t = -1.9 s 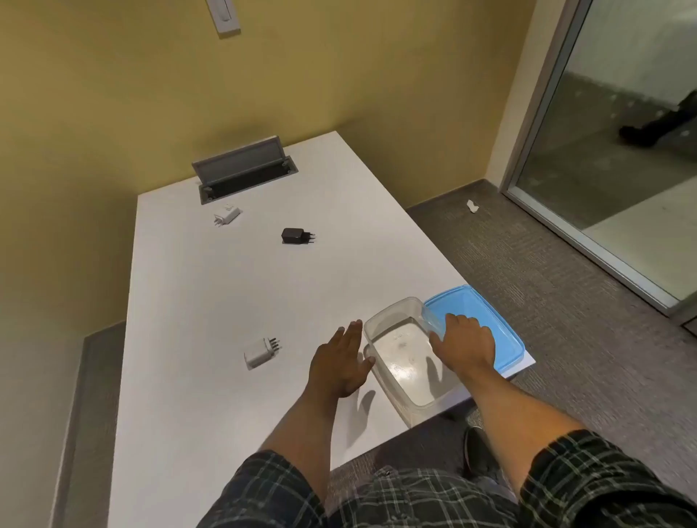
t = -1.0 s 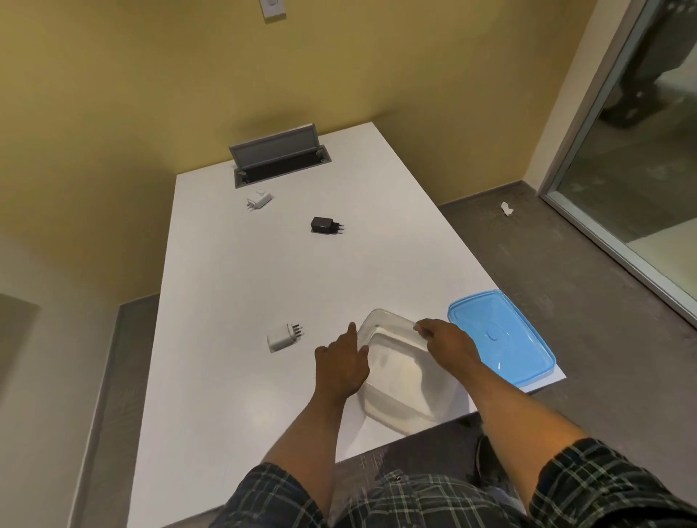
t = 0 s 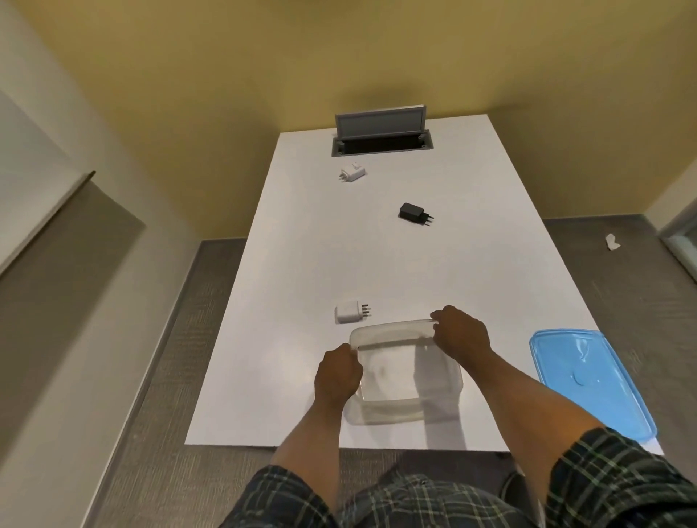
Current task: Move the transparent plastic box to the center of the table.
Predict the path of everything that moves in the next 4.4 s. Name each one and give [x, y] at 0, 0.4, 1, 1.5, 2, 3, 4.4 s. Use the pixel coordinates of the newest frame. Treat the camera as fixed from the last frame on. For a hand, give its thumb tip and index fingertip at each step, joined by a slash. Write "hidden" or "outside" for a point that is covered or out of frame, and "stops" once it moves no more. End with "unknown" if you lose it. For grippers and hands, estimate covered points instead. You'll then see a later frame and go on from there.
transparent plastic box: [405, 368] [408, 364] [407, 363] [408, 365] [408, 365] [419, 362] [420, 364]
white charger: [350, 311] [350, 311] [353, 310] [359, 319] [345, 307] [398, 354] hidden
left hand: [350, 352]/[351, 362] [359, 340]/[355, 352] [348, 328]/[356, 310] [349, 327]/[355, 313] [351, 315]/[342, 304] [397, 361]/[394, 345] [397, 341]/[392, 342]
right hand: [446, 328]/[436, 323] [439, 322]/[430, 321] [441, 322]/[421, 313] [440, 322]/[420, 312] [443, 323]/[424, 316] [467, 335]/[451, 325] [463, 335]/[450, 326]

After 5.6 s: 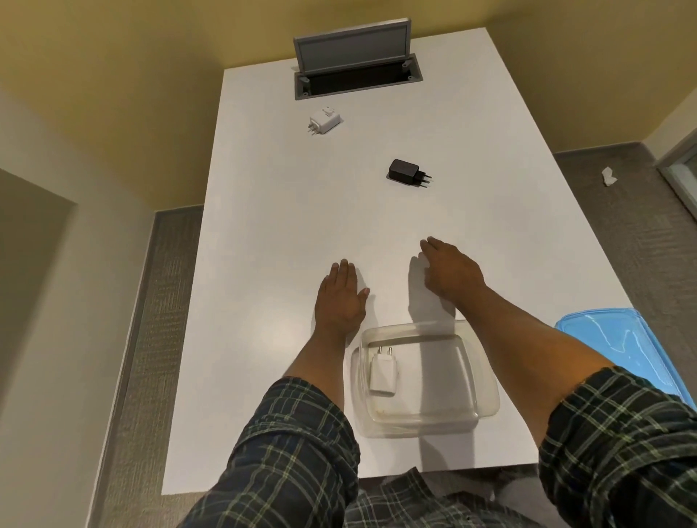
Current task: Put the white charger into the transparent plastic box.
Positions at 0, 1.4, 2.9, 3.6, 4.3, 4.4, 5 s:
black charger: [404, 171] [392, 164] [375, 295] [410, 404] [416, 410] [414, 410] [409, 402]
left hand: [363, 289]/[346, 266] [355, 254]/[342, 232] [330, 351]/[315, 322] [346, 412]/[321, 377] stops
right hand: [433, 267]/[426, 241] [401, 186]/[393, 160] [411, 303]/[376, 280] [447, 387]/[405, 385] [434, 391]/[404, 393] [431, 392]/[403, 394] [395, 416]/[400, 366]

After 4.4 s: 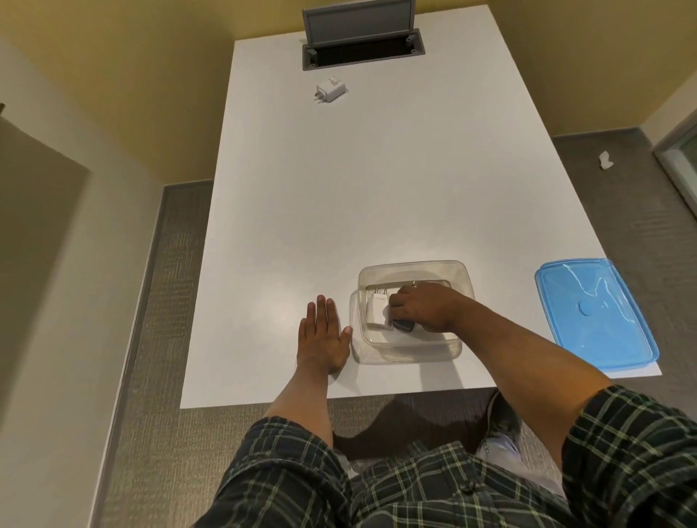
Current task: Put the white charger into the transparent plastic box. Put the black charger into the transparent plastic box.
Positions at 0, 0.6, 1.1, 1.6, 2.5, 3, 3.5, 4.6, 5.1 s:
black charger: [402, 321] [398, 312] [394, 314] [394, 314] [393, 314] [393, 316] [391, 312] [403, 308] [403, 308]
left hand: [346, 328]/[327, 301] [346, 328]/[327, 301] [346, 328]/[327, 301] [346, 327]/[327, 301] [347, 328]/[328, 301] [347, 327]/[327, 301] [346, 327]/[326, 300] [324, 239]/[308, 220] [322, 216]/[310, 201]
right hand: [418, 312]/[394, 314] [386, 326]/[394, 292] [383, 331]/[383, 294] [388, 333]/[381, 298] [385, 344]/[376, 304] [374, 341]/[377, 303] [380, 322]/[390, 310] [347, 194]/[344, 175] [350, 154]/[345, 140]

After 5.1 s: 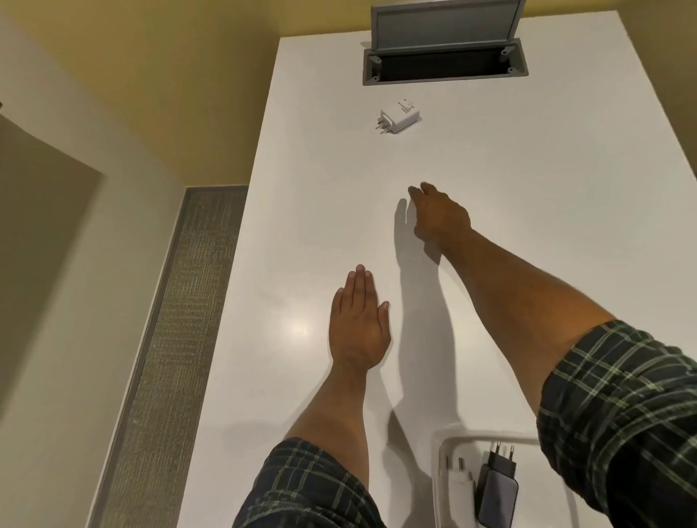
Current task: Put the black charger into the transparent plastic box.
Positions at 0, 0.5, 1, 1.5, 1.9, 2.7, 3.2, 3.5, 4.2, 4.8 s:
white charger: [400, 115] [400, 115] [400, 115] [394, 133] [409, 177] [480, 318] [523, 454] [533, 475] [534, 490] hidden
left hand: [380, 304]/[364, 277] [380, 266]/[367, 239] [378, 264]/[366, 235] [378, 262]/[366, 234] [376, 261]/[366, 235] [387, 388]/[367, 349] [394, 473]/[371, 423] stops
right hand: [424, 219]/[418, 196] [409, 186]/[414, 136] [408, 153]/[393, 106] [411, 150]/[405, 118] [415, 196]/[425, 167] [469, 351]/[483, 299] [514, 492]/[520, 424] [519, 507]/[548, 477] [528, 503]/[540, 492] [506, 470]/[527, 476]

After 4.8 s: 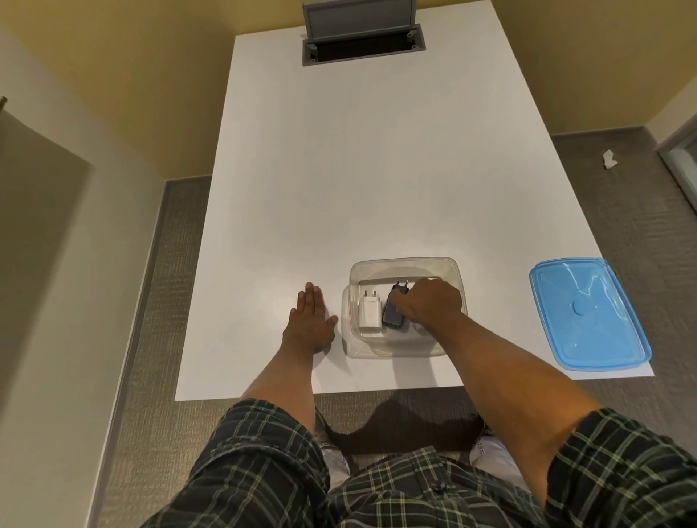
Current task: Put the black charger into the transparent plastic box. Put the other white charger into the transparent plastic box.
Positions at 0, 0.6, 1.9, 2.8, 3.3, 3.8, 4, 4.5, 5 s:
blue plastic lid: [588, 312] [588, 312] [588, 312] [577, 312] [573, 306] [555, 231] [545, 209] [515, 171] [449, 213]
left hand: [333, 318]/[315, 291] [333, 318]/[315, 291] [440, 270]/[441, 265] [539, 316]/[550, 292] [534, 309]/[539, 298] [591, 266]/[576, 203] [572, 249]/[559, 186] [488, 211]/[460, 209] [405, 245]/[402, 243]
right hand: [398, 289]/[417, 300] [387, 308]/[410, 302] [517, 270]/[527, 282] [549, 312]/[565, 316] [550, 305]/[555, 309] [572, 260]/[584, 253] [560, 241]/[578, 237] [539, 199]/[546, 201] [479, 225]/[480, 224]

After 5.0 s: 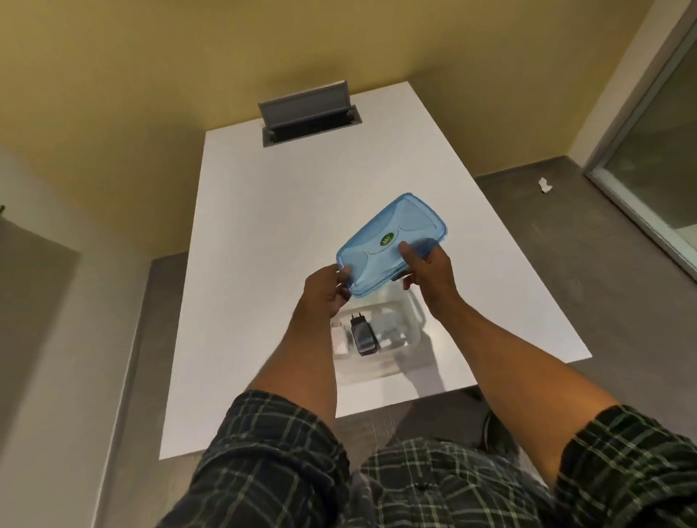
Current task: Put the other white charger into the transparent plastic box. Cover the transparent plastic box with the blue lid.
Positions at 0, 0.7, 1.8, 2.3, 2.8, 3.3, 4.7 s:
blue plastic lid: [390, 244] [366, 310] [364, 316] stops
left hand: [353, 274]/[350, 273] [321, 307]/[315, 314] [326, 326]/[314, 297] [332, 353]/[315, 302] [334, 351]/[312, 292] [334, 355]/[314, 298] [337, 358]/[314, 295]
right hand: [401, 246]/[405, 247] [396, 292]/[413, 293] [395, 311]/[409, 292] [396, 311]/[409, 296] [406, 334]/[399, 285] [401, 327]/[404, 288] [405, 338]/[394, 296]

